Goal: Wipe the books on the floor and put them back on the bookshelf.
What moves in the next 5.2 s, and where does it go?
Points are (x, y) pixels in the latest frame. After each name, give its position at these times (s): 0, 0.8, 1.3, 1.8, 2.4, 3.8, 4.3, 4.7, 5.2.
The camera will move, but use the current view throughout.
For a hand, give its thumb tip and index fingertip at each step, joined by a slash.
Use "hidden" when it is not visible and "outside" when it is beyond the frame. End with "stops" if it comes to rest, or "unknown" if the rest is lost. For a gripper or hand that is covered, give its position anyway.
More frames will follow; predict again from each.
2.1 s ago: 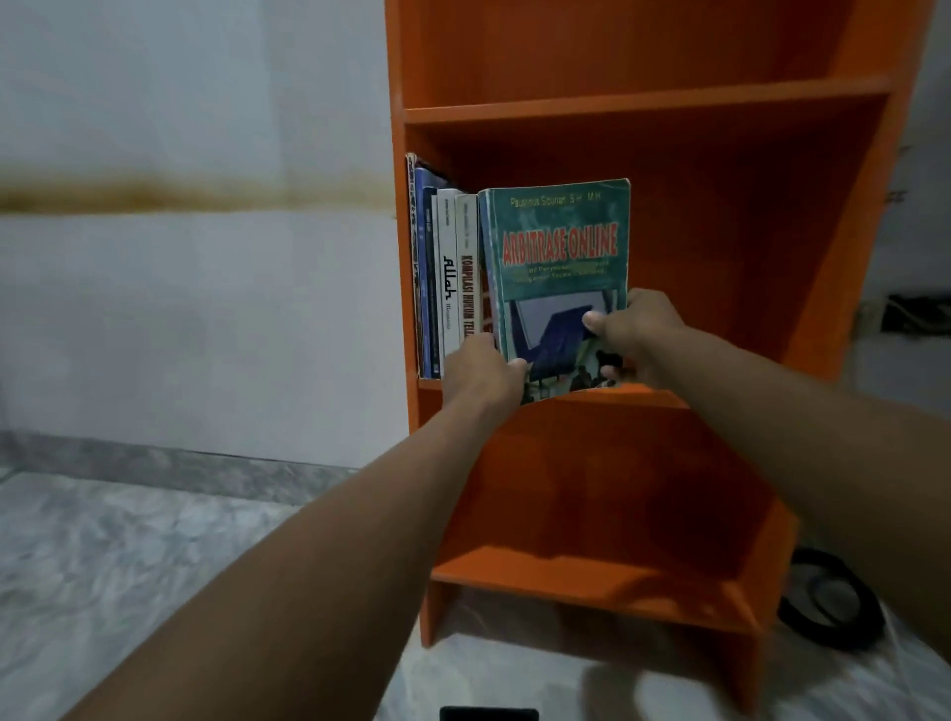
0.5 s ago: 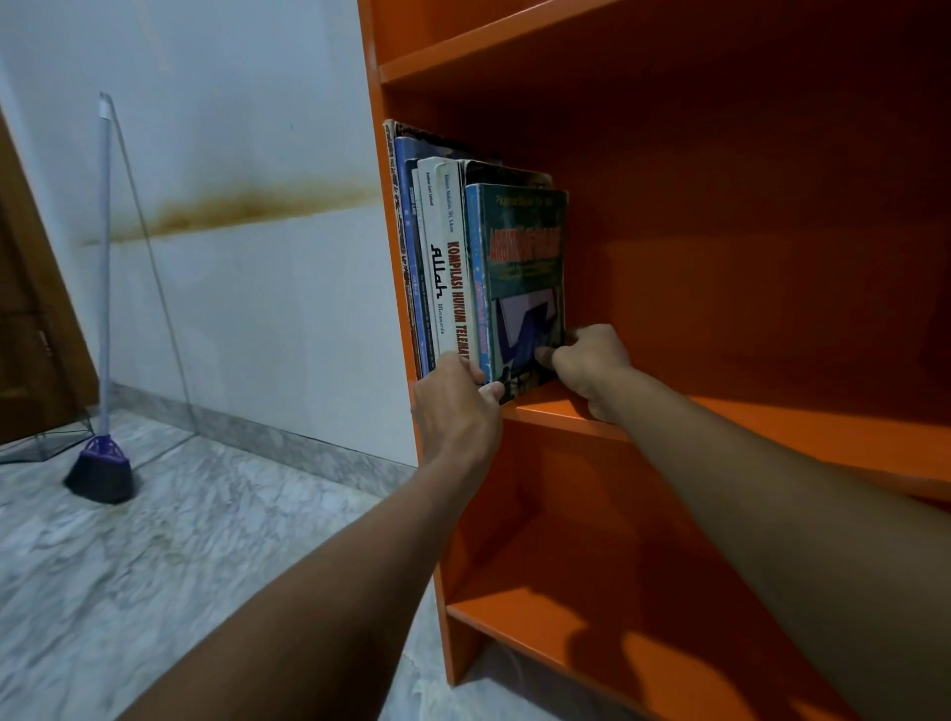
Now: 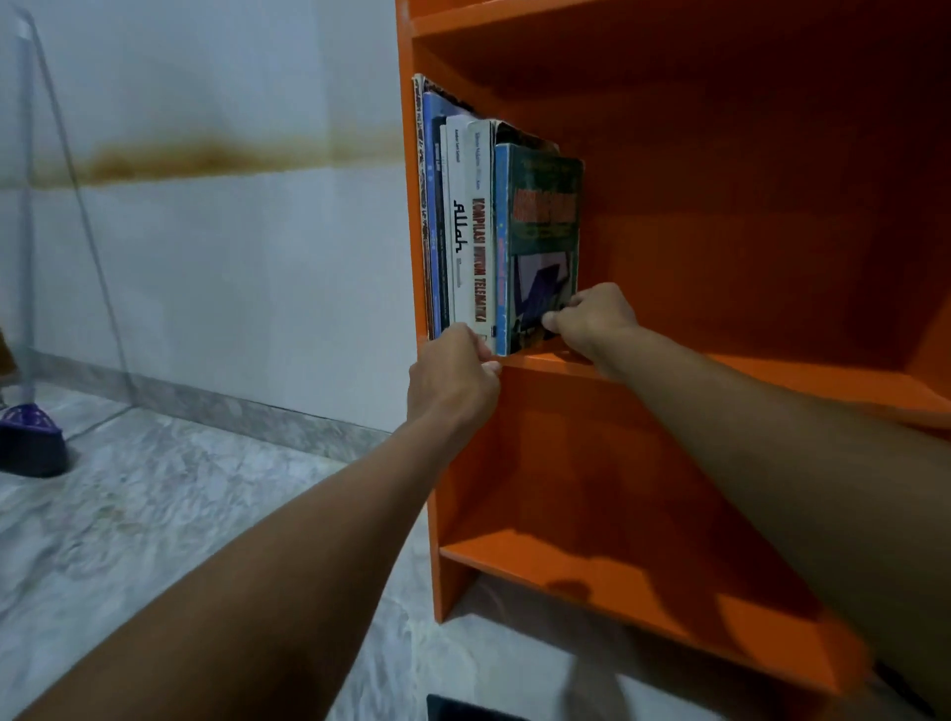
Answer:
green Arbitrase Online book: (538, 247) (545, 271) stops
blue Sang Pemimpi book: hidden outside outside outside outside outside outside outside (738, 679)
left hand: (496, 353)/(492, 350) outside outside outside (696, 678)/(686, 682) (634, 556)/(688, 603) (559, 525)/(588, 600) (528, 520)/(566, 587) (677, 524)/(681, 557)
right hand: (548, 313)/(565, 303) outside outside outside outside outside outside outside outside

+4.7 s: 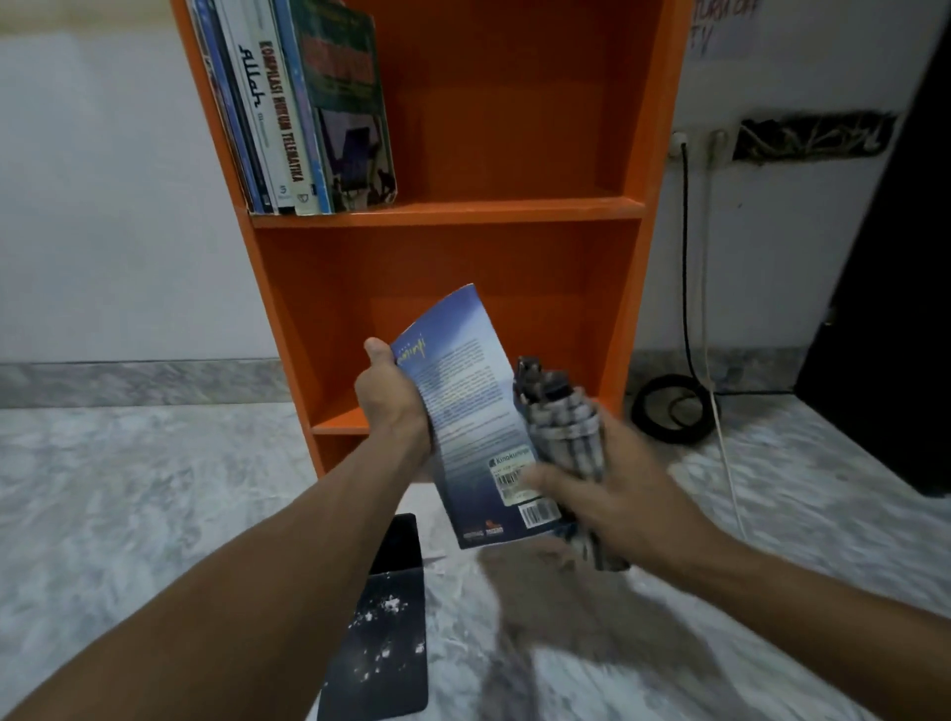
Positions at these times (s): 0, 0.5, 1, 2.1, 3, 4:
blue Sang Pemimpi book: (473, 419) (520, 376) (530, 472) (495, 421) (481, 441) (469, 373)
gray plaid rag: (566, 443) (527, 451) (505, 388) (457, 539) (492, 666) (489, 651)
left hand: (373, 337)/(410, 373) (482, 309)/(490, 337) (473, 309)/(524, 363) (441, 294)/(470, 341) (433, 327)/(457, 366) (438, 295)/(443, 330)
right hand: (523, 470)/(527, 418) (535, 498)/(514, 439) (531, 429)/(490, 356) (508, 556)/(453, 528) (507, 667)/(482, 610) (505, 393)/(500, 386)

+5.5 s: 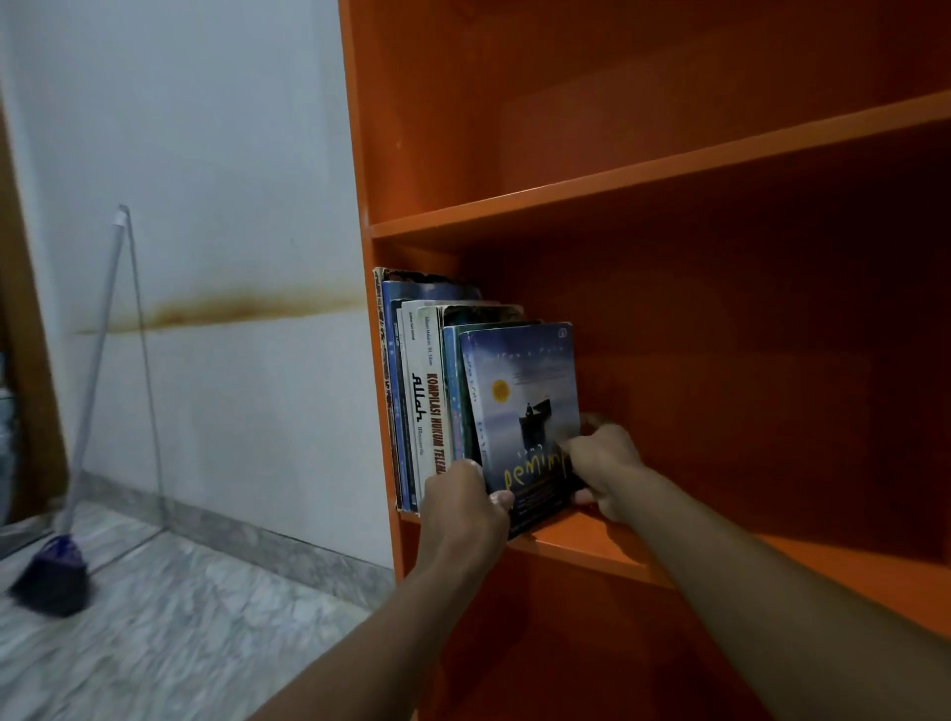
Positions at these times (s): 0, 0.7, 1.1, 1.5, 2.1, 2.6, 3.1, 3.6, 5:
blue Sang Pemimpi book: (523, 424) (503, 422) (486, 437) (469, 481) stops
left hand: (510, 485)/(496, 490) (483, 507)/(467, 521) (467, 562)/(465, 577) outside outside outside outside outside outside
right hand: (563, 441)/(554, 425) (520, 469)/(550, 466) (512, 503)/(514, 487) outside outside outside outside outside outside

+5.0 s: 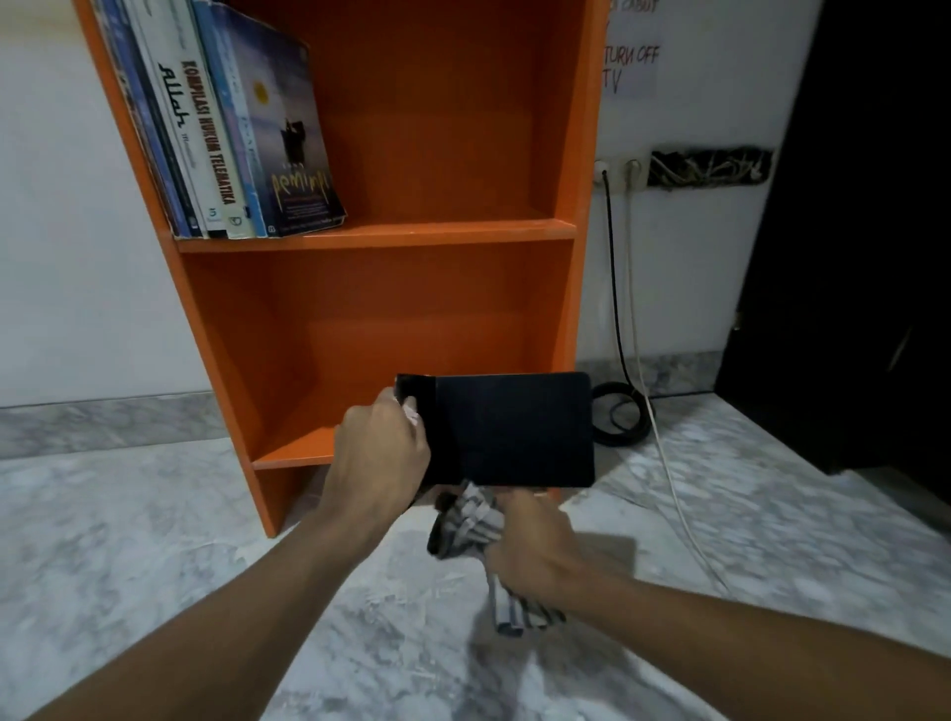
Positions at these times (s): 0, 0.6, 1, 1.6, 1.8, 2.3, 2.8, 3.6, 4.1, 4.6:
gray plaid rag: (483, 543) (458, 556) (426, 470) (549, 449) (571, 439) (444, 570) (444, 572) (545, 415) (555, 382) (465, 579)
black metal bookend: (498, 430) (481, 400) (497, 404) (465, 418) (449, 437) (427, 418) (426, 420) (429, 419) (392, 415) (383, 399)
left hand: (404, 389)/(404, 408) (379, 394)/(391, 359) (384, 416)/(396, 383) (399, 405)/(415, 420) (380, 405)/(387, 427) (350, 393)/(378, 405) (354, 390)/(383, 398) (286, 348)/(309, 357) (305, 344)/(329, 360) (286, 327)/(321, 353)
right hand: (493, 539)/(487, 533) (484, 551)/(463, 558) (417, 521)/(401, 451) (505, 423)/(519, 402) (548, 418)/(562, 422) (453, 553)/(458, 538) (478, 554)/(450, 526) (542, 405)/(565, 399) (553, 381)/(555, 362) (480, 579)/(439, 520)

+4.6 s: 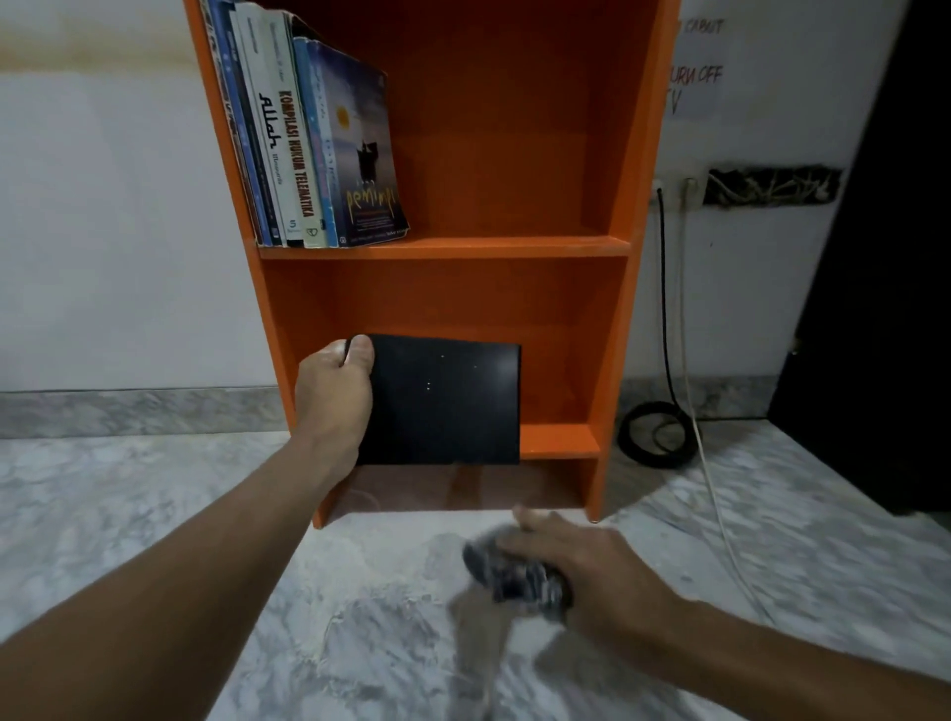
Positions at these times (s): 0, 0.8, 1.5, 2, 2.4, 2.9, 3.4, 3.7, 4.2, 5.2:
gray plaid rag: (517, 575) (476, 342) (396, 538) outside (382, 690) stops
black metal bookend: (441, 401) (451, 410) (409, 430) (373, 532) (363, 529) (334, 372) (337, 84) (410, 113) (453, 134) (396, 148)
left hand: (354, 330)/(383, 355) (410, 335)/(433, 340) (338, 372)/(356, 384) (303, 469)/(311, 494) (301, 459)/(302, 487) (310, 249)/(310, 293) (234, 109)/(232, 112) (292, 122)/(240, 108) (369, 123)/(212, 94) (348, 99)/(225, 85)
right hand: (523, 582)/(485, 521) (514, 370)/(479, 302) (432, 564)/(380, 543) outside/(396, 660) (385, 595)/(397, 566) (343, 468)/(366, 341) (315, 168)/(388, 62) (387, 176)/(438, 88) (433, 192)/(460, 119) (380, 195)/(399, 153)

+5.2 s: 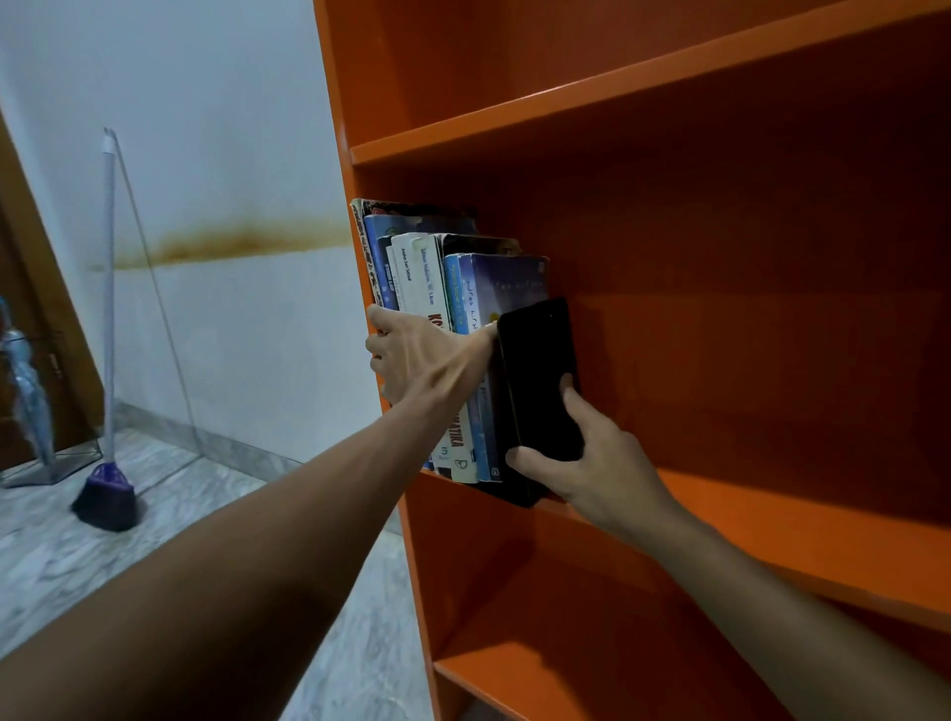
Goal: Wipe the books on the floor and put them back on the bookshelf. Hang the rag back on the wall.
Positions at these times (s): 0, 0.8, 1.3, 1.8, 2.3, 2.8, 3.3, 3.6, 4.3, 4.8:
black metal bookend: (538, 394) (497, 374) stops
left hand: (498, 314)/(380, 308) (497, 339)/(366, 292) (471, 377)/(360, 322) (434, 602)/(394, 511) outside outside outside outside outside outside
right hand: (512, 449)/(560, 366) (423, 474)/(502, 371) (452, 484)/(493, 425) (462, 673)/(504, 606) outside outside outside outside outside outside

